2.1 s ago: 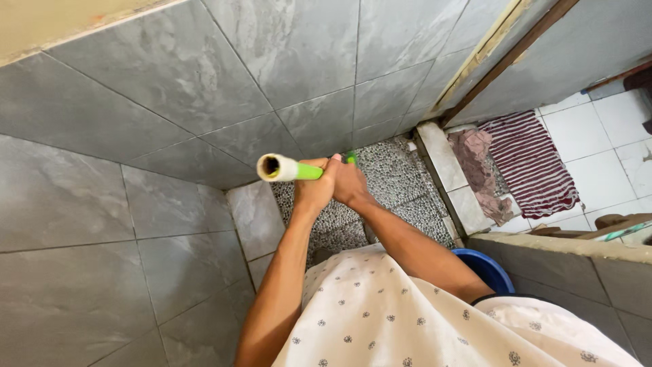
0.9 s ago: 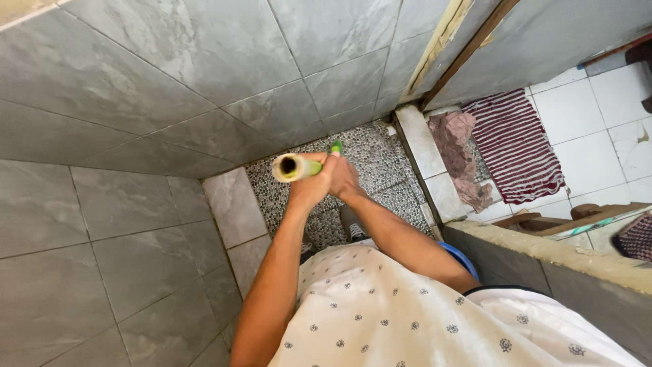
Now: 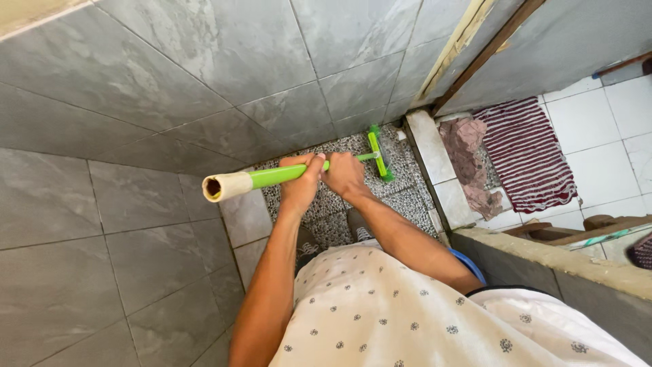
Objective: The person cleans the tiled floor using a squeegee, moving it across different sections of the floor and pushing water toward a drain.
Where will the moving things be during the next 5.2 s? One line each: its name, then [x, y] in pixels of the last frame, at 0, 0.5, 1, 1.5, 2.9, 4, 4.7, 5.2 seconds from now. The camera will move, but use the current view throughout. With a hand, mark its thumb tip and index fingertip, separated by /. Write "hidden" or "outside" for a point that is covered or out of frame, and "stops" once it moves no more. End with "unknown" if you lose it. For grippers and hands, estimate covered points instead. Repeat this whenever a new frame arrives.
green long-handled squeegee: [290, 173] [313, 165] [330, 166] [289, 163] [292, 178] [293, 202] [260, 189] [235, 208]
left hand: [322, 155]/[320, 173] [331, 159]/[325, 174] [333, 165]/[333, 167] [322, 154]/[321, 173] [316, 178]/[316, 194] [269, 225]/[272, 225] [237, 218]/[244, 225] [239, 220]/[241, 233]
right hand: [320, 169]/[329, 166] [312, 179]/[318, 171] [302, 181]/[301, 176] [327, 176]/[337, 171] [324, 188]/[334, 179] [254, 213]/[265, 208] [246, 220]/[246, 211] [269, 216]/[280, 204]

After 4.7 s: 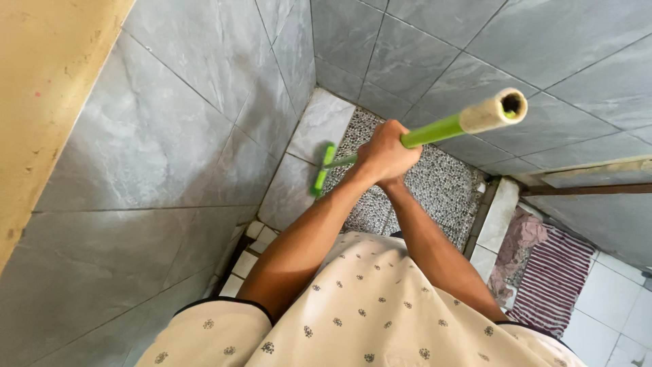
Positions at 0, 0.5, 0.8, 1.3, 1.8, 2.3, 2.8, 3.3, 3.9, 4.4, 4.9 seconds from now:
green long-handled squeegee: [420, 137] [379, 138] [423, 155] [391, 135] [417, 158] [443, 162] [414, 146] [429, 161] [450, 175] [441, 153] [404, 126]
left hand: [417, 142]/[410, 153] [404, 146]/[396, 158] [418, 159]/[414, 163] [409, 145]/[397, 156] [420, 163]/[413, 170] [436, 164]/[430, 170] [431, 156]/[421, 165] [436, 170]/[428, 176] [450, 177]/[444, 179] [448, 165]/[438, 171] [427, 143]/[411, 152]
right hand: [359, 156]/[363, 150] [384, 166]/[396, 164] [363, 168]/[367, 158] [381, 164]/[393, 160] [376, 162]/[383, 158] [374, 167]/[380, 157] [395, 167]/[411, 160] [389, 170]/[399, 163] [385, 173]/[386, 168] [400, 167]/[408, 159] [392, 163]/[403, 162]

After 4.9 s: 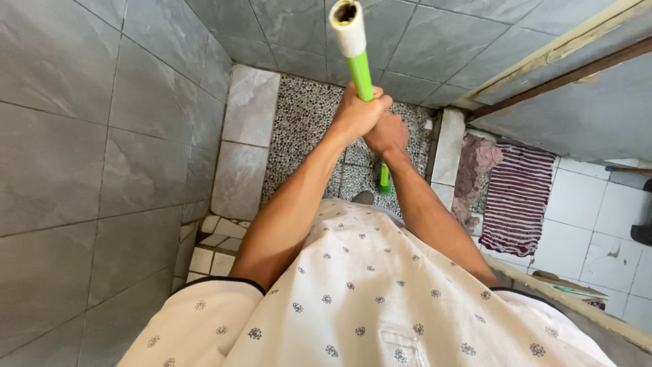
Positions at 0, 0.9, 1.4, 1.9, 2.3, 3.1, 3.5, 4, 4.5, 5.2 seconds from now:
green long-handled squeegee: [364, 87] [318, 89] [327, 72] [275, 81] [320, 95] [300, 88] [336, 93] [287, 84] [285, 87] [295, 95]
left hand: [388, 102]/[372, 115] [344, 90]/[340, 103] [340, 70]/[320, 97] [284, 71]/[276, 97] [322, 98]/[306, 115] [307, 82]/[295, 101] [341, 91]/[324, 106] [301, 76]/[296, 95] [297, 80]/[285, 101] [309, 86]/[300, 105]
right hand: [363, 129]/[374, 126] [342, 129]/[354, 127] [290, 105]/[286, 95] [295, 117]/[301, 118] [274, 125]/[285, 126] [300, 125]/[304, 125] [295, 120]/[288, 112] [300, 122]/[304, 118] [298, 126]/[301, 128] [302, 129]/[307, 132]

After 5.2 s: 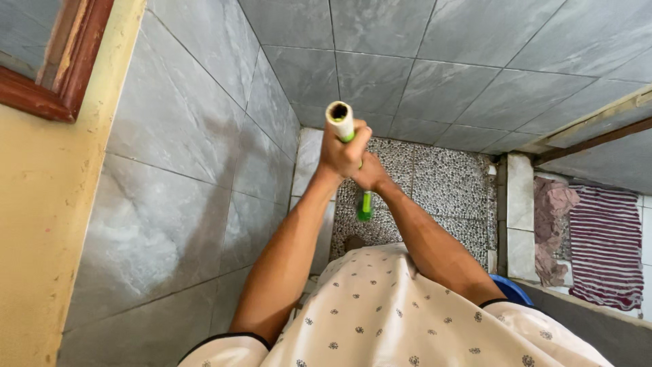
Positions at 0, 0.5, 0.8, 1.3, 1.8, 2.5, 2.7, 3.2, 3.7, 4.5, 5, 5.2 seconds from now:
green long-handled squeegee: [346, 137] [389, 142] [326, 125] [392, 130] [401, 113] [360, 101] [370, 112] [301, 83] [262, 77] [272, 69] [274, 79] [269, 71]
left hand: [368, 130]/[359, 146] [407, 138]/[389, 152] [354, 118]/[345, 137] [416, 121]/[400, 135] [432, 100]/[420, 116] [379, 89]/[367, 107] [380, 102]/[367, 113] [306, 64]/[298, 83] [266, 62]/[259, 81] [270, 52]/[262, 72] [274, 64]/[268, 81] [269, 54]/[262, 73]
right hand: [348, 166]/[352, 168] [340, 159]/[338, 155] [352, 163]/[354, 165] [356, 162]/[353, 163] [362, 148]/[357, 147] [333, 143]/[336, 143] [316, 144]/[321, 152] [300, 126]/[305, 129] [300, 121]/[305, 124] [290, 114]/[297, 117] [291, 120]/[300, 123] [289, 114]/[299, 118]

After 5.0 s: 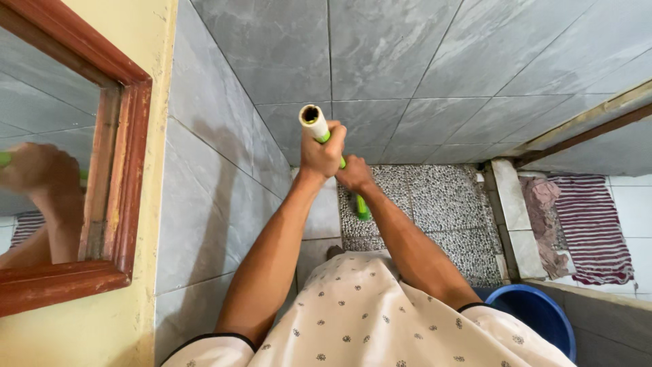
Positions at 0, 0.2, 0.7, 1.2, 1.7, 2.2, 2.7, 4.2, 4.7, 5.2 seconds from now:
green long-handled squeegee: [324, 137] [321, 131] [325, 126] [365, 138] [334, 129] [331, 140] [373, 145] [530, 233] [488, 289] [442, 317]
left hand: [345, 130]/[340, 148] [342, 123]/[337, 142] [345, 120]/[341, 138] [382, 129]/[369, 145] [358, 119]/[350, 138] [354, 127]/[349, 146] [401, 134]/[389, 147] [580, 249]/[550, 243] [520, 319]/[491, 297] [464, 347]/[455, 325]
right hand: [333, 169]/[340, 169] [333, 164]/[340, 165] [332, 168]/[339, 166] [324, 171]/[317, 170] [335, 166]/[342, 163] [342, 168]/[349, 165] [342, 169]/[344, 152] [480, 246]/[474, 253] [435, 294]/[429, 296] [433, 289]/[440, 294]

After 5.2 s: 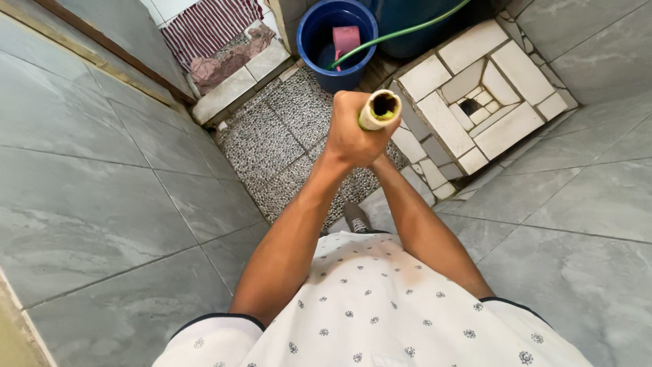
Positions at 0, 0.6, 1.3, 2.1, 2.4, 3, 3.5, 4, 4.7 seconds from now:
green long-handled squeegee: [369, 120] [370, 118] [363, 114] [346, 101] [333, 113] [306, 112] [319, 98] [348, 103] [342, 88]
left hand: [394, 110]/[380, 123] [392, 111]/[383, 119] [380, 110]/[372, 119] [365, 94]/[357, 106] [349, 97]/[346, 116] [319, 95]/[321, 116] [328, 83]/[326, 101] [360, 93]/[351, 109] [355, 85]/[347, 101]
right hand: [343, 129]/[343, 121] [319, 139]/[328, 138] [306, 145]/[313, 143] [323, 127]/[320, 123] [329, 128]/[329, 122] [324, 134]/[327, 133] [309, 131]/[310, 120] [309, 131]/[303, 128] [302, 129]/[306, 117]

